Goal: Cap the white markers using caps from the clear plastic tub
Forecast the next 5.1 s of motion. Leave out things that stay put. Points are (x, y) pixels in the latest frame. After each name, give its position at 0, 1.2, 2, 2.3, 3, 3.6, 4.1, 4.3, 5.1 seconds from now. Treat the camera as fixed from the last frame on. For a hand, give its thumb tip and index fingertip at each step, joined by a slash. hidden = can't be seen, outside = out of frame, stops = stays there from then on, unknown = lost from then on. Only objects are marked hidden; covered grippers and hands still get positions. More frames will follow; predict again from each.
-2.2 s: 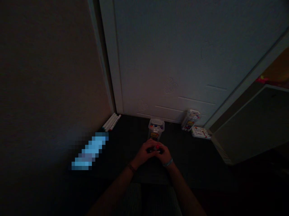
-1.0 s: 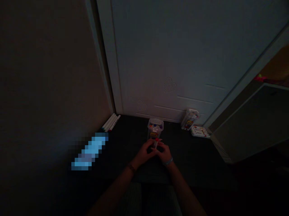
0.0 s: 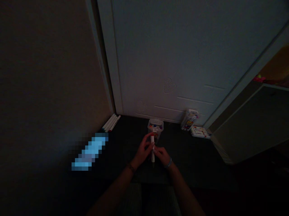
white marker with red end: (153, 149) (152, 149) (157, 151) (157, 151) (148, 147) (152, 157) (168, 143) (173, 138) (157, 124)
left hand: (154, 144)/(153, 135) (150, 141)/(149, 136) (156, 146)/(159, 152) (157, 147)/(160, 151) (146, 140)/(139, 129) (158, 149)/(150, 133) (153, 140)/(144, 131) (157, 144)/(148, 130) (156, 145)/(152, 135)
right hand: (154, 151)/(151, 156) (153, 154)/(153, 144) (156, 151)/(155, 150) (156, 151)/(155, 150) (155, 148)/(154, 142) (157, 145)/(154, 144) unknown

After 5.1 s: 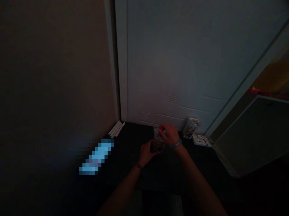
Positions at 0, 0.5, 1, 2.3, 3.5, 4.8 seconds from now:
white marker with red end: (120, 129) (120, 129) (120, 129) (124, 127) (161, 152) (158, 153)
left hand: (159, 152)/(156, 142) (160, 153)/(156, 141) (159, 153)/(155, 142) (124, 132)/(123, 130) (155, 155)/(156, 153) (156, 157)/(154, 157)
right hand: (160, 130)/(160, 129) (160, 133)/(159, 132) (160, 149)/(170, 138) (157, 151)/(164, 139) (163, 155)/(170, 144) (170, 146)/(169, 154)

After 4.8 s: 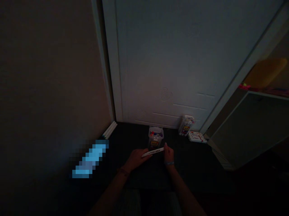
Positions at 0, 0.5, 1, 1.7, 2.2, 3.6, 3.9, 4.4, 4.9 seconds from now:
left hand: (151, 156)/(150, 156) (151, 155)/(148, 157) (151, 155)/(149, 156) (151, 155)/(150, 155) (151, 155)/(150, 154) (149, 152)/(147, 151) (146, 150)/(146, 148) (143, 148)/(146, 149) (144, 148)/(147, 149)

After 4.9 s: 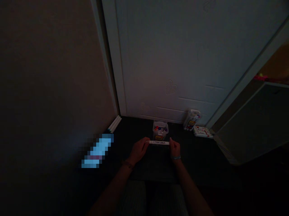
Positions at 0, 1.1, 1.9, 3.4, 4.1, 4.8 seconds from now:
left hand: (148, 142)/(151, 143) (145, 140)/(147, 138) (146, 140)/(147, 142) (150, 142)/(150, 144) stops

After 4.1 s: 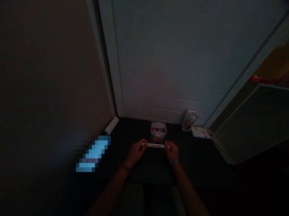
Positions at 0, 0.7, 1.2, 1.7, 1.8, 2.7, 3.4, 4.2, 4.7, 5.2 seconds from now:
white marker with red end: (155, 145) (156, 146) (155, 145) (156, 145) (155, 146) (155, 146) (155, 146) (156, 145) (162, 143) (181, 123)
left hand: (147, 144)/(148, 146) (147, 144)/(148, 146) (147, 144)/(148, 146) (147, 144)/(148, 146) (147, 144)/(148, 146) (147, 144)/(147, 146) (147, 144)/(147, 146) (146, 143)/(148, 146) (150, 146)/(149, 141) (154, 152)/(151, 137)
right hand: (166, 143)/(166, 149) (166, 143)/(166, 149) (166, 143)/(165, 149) (166, 143)/(166, 149) (166, 143)/(166, 149) (165, 143)/(165, 149) (165, 143)/(166, 149) (166, 142)/(166, 147) (175, 138)/(171, 140) (195, 121)/(190, 120)

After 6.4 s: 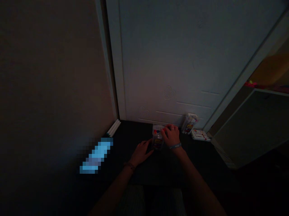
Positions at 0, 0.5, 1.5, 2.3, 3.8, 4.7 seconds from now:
white marker: (116, 128) (116, 128) (116, 128) (116, 128) (146, 150) (155, 148)
left hand: (153, 151)/(153, 140) (153, 151)/(152, 140) (153, 152)/(153, 142) (121, 135)/(119, 133) (131, 150)/(135, 148) (146, 144)/(146, 148)
right hand: (162, 131)/(163, 130) (165, 131)/(164, 128) (159, 150)/(164, 139) (161, 150)/(163, 139) (167, 149)/(164, 149) (164, 147)/(165, 153)

